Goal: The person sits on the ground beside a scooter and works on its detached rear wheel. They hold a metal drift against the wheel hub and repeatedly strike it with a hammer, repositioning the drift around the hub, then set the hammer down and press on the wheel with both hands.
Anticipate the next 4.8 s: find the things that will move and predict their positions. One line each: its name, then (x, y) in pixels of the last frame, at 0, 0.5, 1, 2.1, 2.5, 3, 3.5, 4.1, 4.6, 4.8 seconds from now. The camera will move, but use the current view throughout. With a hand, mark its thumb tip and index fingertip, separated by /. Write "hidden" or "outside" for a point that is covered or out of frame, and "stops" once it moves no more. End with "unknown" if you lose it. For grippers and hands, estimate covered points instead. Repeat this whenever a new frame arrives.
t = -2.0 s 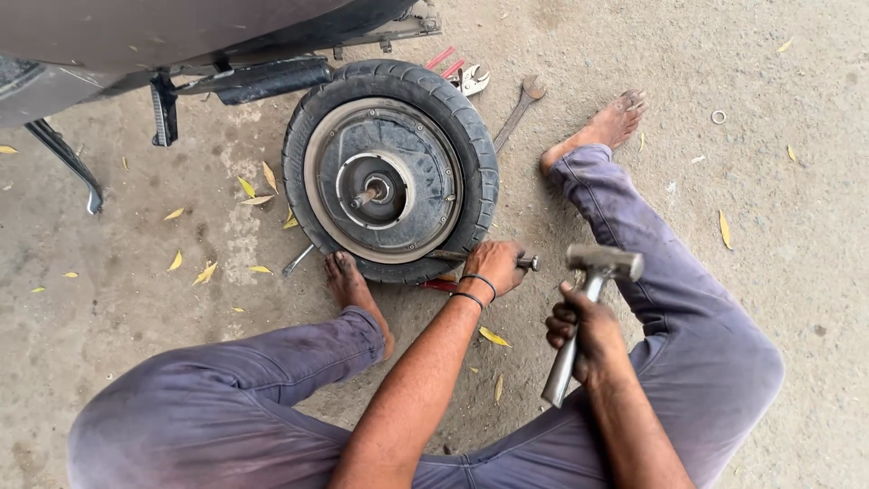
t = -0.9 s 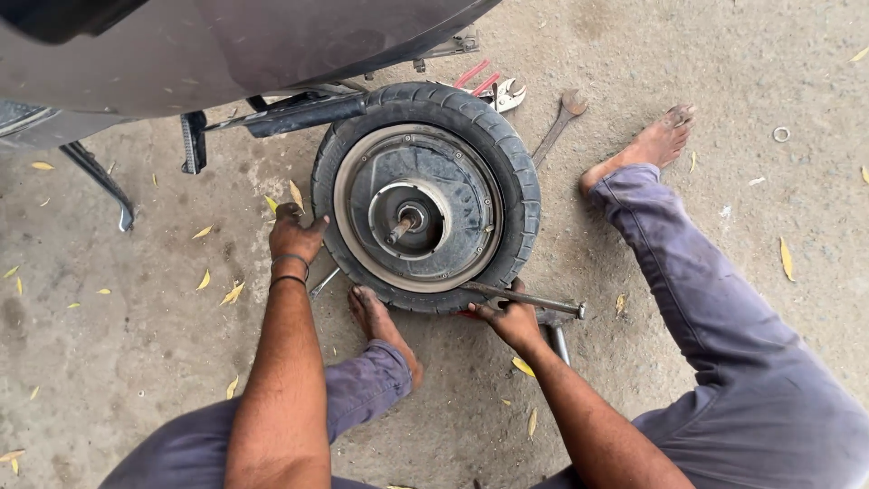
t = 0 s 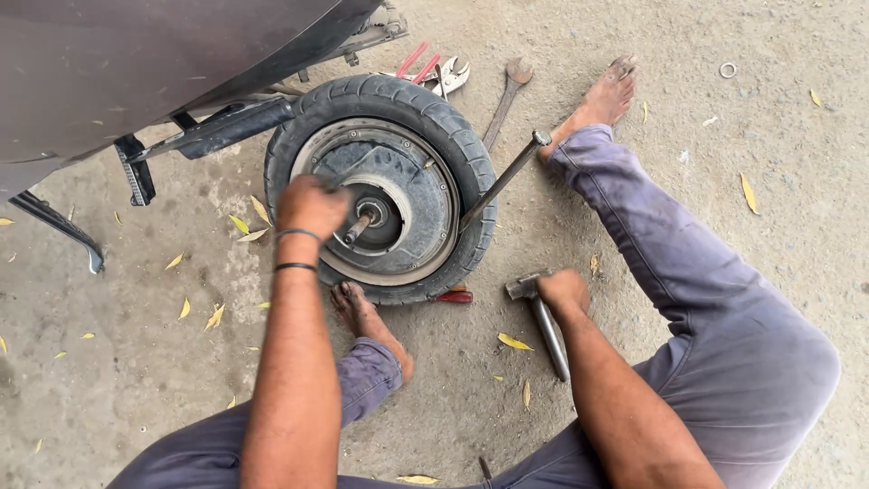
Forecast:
steel hammer: (540, 307) (535, 279) outside (868, 225) (601, 245) (866, 329) outside (618, 291) (658, 293) (668, 293)
metal drift rod: (504, 182) (514, 156) (527, 167) (513, 219) (503, 225) (509, 250) (498, 259) (440, 300) (529, 283) (525, 262)
left hand: (344, 186)/(334, 187) (554, 168)/(525, 160) (565, 161)/(543, 168) (560, 218)/(548, 210) (558, 221)/(550, 212) (557, 257)/(551, 250) (543, 271)/(540, 263) (457, 351)/(452, 340) (572, 328)/(566, 319) (572, 305)/(547, 299)
right hand: (535, 274)/(554, 276) (524, 276)/(531, 279) outside (769, 225)/(771, 226) (583, 255)/(593, 255) (852, 289)/(858, 281) (850, 281)/(845, 302) (594, 292)/(599, 297) (630, 287)/(634, 290) (638, 285)/(641, 292)

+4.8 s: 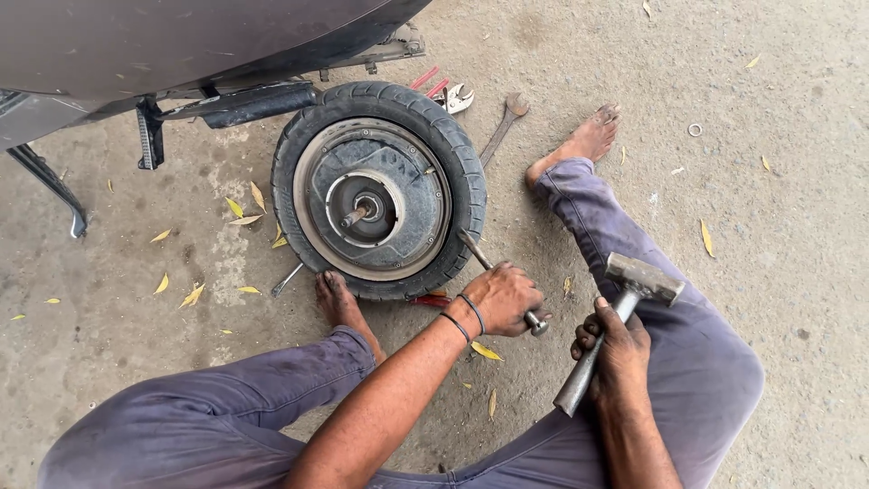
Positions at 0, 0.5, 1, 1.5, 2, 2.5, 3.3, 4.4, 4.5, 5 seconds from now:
steel hammer: (626, 306) (663, 397) (771, 415) (789, 404) (572, 333) (590, 333) (565, 292) (571, 378) (513, 332) (515, 335)
metal drift rod: (502, 281) (493, 257) (487, 255) (481, 253) (477, 260) (496, 254) (484, 219) (471, 276) (466, 272) (467, 281)
left hand: (542, 316)/(519, 309) (536, 269)/(517, 273) (526, 267)/(509, 264) (523, 254)/(500, 258) (516, 264)/(498, 265) (539, 269)/(518, 266) (523, 223)/(506, 225) (501, 273)/(489, 270) (499, 275)/(489, 274) (495, 299)/(495, 290)
right hand: (602, 301)/(604, 308) (593, 358)/(591, 364) (689, 307)/(701, 324) (659, 356)/(660, 376) (535, 346)/(545, 368) (546, 331)/(551, 350) (524, 296)/(536, 295) (520, 343)/(525, 341) (505, 343)/(515, 342) (517, 354)/(519, 337)

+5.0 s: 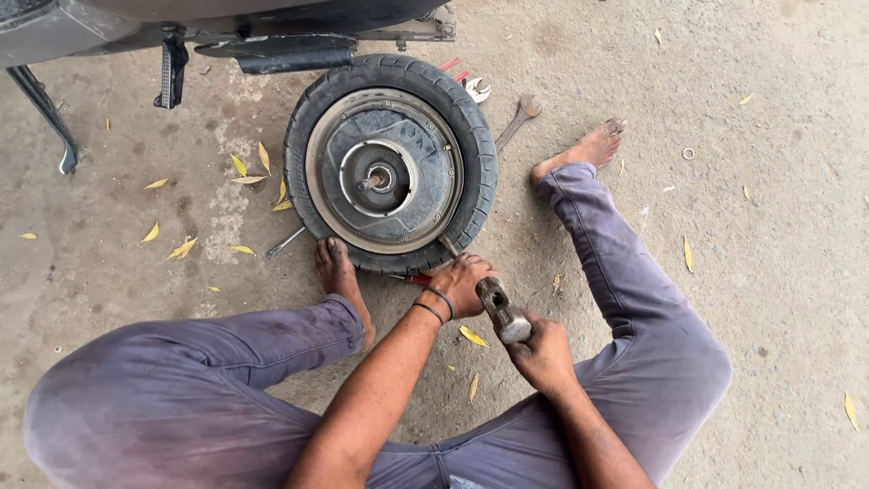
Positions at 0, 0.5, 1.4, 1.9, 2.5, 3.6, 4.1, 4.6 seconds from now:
scooter wheel with black tire: (391, 164) (391, 164) (403, 162) (415, 154) (418, 154) (425, 143) (421, 145) (415, 151)
steel hammer: (508, 319) (557, 285) (500, 266) (512, 252) (514, 236) (534, 238) (540, 234) (574, 119)
metal drift rod: (464, 266) (477, 231) (275, 205) (320, 205) (327, 175) (491, 155) (493, 160) (499, 160)
left hand: (490, 286)/(490, 278) (498, 224)/(487, 224) (284, 179)/(280, 188) (344, 190)/(338, 182) (343, 143)/(345, 165) (515, 143)/(509, 158) stops
right hand: (509, 337)/(512, 322) (527, 296)/(539, 316) (495, 284)/(503, 285) (493, 261)/(505, 271) (498, 244)/(506, 253) (515, 241)/(521, 253) (521, 238)/(527, 253) (558, 150)/(569, 139)

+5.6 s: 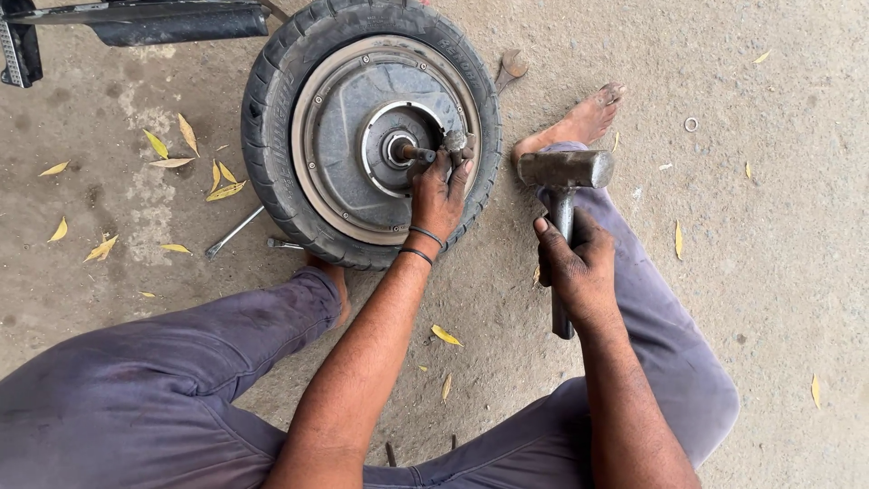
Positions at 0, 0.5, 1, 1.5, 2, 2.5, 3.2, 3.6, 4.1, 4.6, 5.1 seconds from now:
steel hammer: (562, 206) (554, 203) (554, 204) (549, 205) (452, 106) (433, 68) (413, 52) (451, 126) (530, 163) (460, 112) (560, 238)
left hand: (472, 161)/(470, 151) (465, 166)/(453, 161) (460, 167)/(448, 162) (461, 167)/(448, 161) (458, 162)/(447, 161) (459, 164)/(448, 166) (454, 168)/(444, 170) (455, 172)/(443, 173) (453, 173)/(445, 168) (458, 180)/(448, 167) (456, 184)/(448, 173)
right hand: (539, 222)/(545, 233) (529, 219)/(536, 229) (526, 221)/(534, 229) (522, 224)/(532, 230) (460, 138)/(468, 83) (413, 116)/(432, 42) (424, 104)/(430, 29) (478, 168)/(502, 151) (524, 193)/(542, 173) (470, 144)/(496, 132) (545, 257)/(546, 258)

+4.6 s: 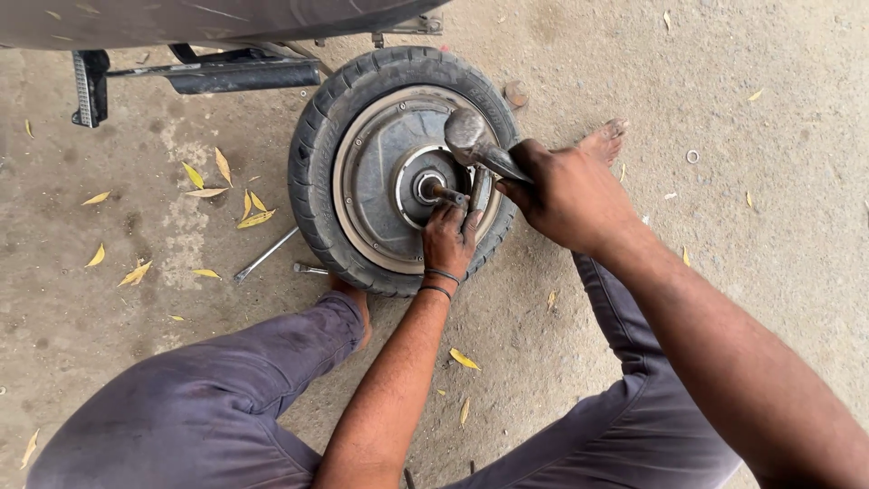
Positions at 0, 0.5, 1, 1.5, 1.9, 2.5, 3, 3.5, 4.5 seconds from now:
steel hammer: (489, 153) (579, 267) (606, 257) (599, 256) (595, 257) (587, 257) (582, 257) (569, 226) (579, 252)
metal drift rod: (479, 187) (476, 193) (466, 196) (468, 202) (464, 199) (465, 202) (465, 203) (468, 191) (483, 197)
right hand: (497, 182)/(521, 170) (566, 284)/(567, 285) (583, 271)/(585, 279) (576, 272)/(578, 277) (571, 273)/(573, 275) (566, 273)/(566, 279) (561, 272)/(563, 278) (558, 254)/(564, 249) (558, 278)/(563, 289)

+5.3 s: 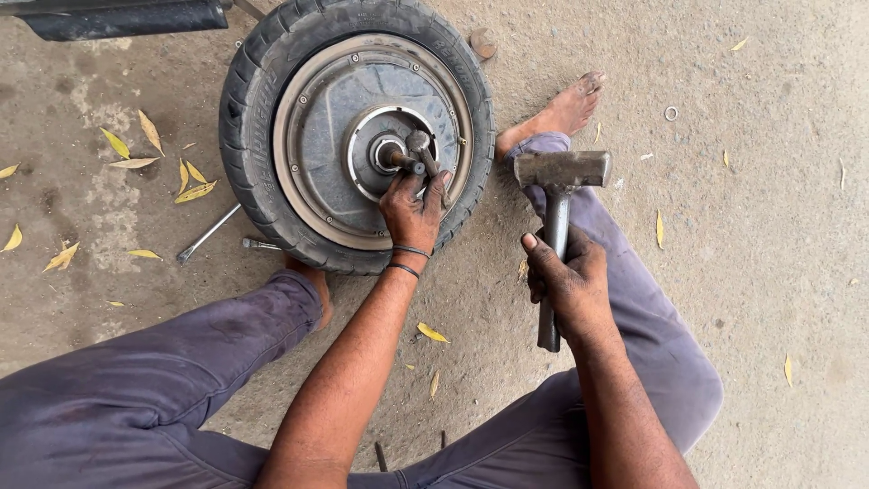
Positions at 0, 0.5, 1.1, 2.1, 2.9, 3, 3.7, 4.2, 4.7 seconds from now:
steel hammer: (558, 209) (546, 205) (792, 146) (575, 205) (559, 212) (555, 210) (788, 98) (568, 206) (569, 209)
metal drift rod: (430, 164) (432, 159) (440, 154) (437, 163) (438, 163) (438, 161) (446, 159) (456, 158) (445, 157)
right hand: (526, 240)/(534, 247) (524, 238)/(531, 247) (844, 94)/(754, 120) (547, 241)/(553, 252) (530, 249)/(536, 254) (524, 249)/(532, 254) (748, 84)/(705, 78) (526, 252)/(538, 255) (527, 245)/(534, 250)

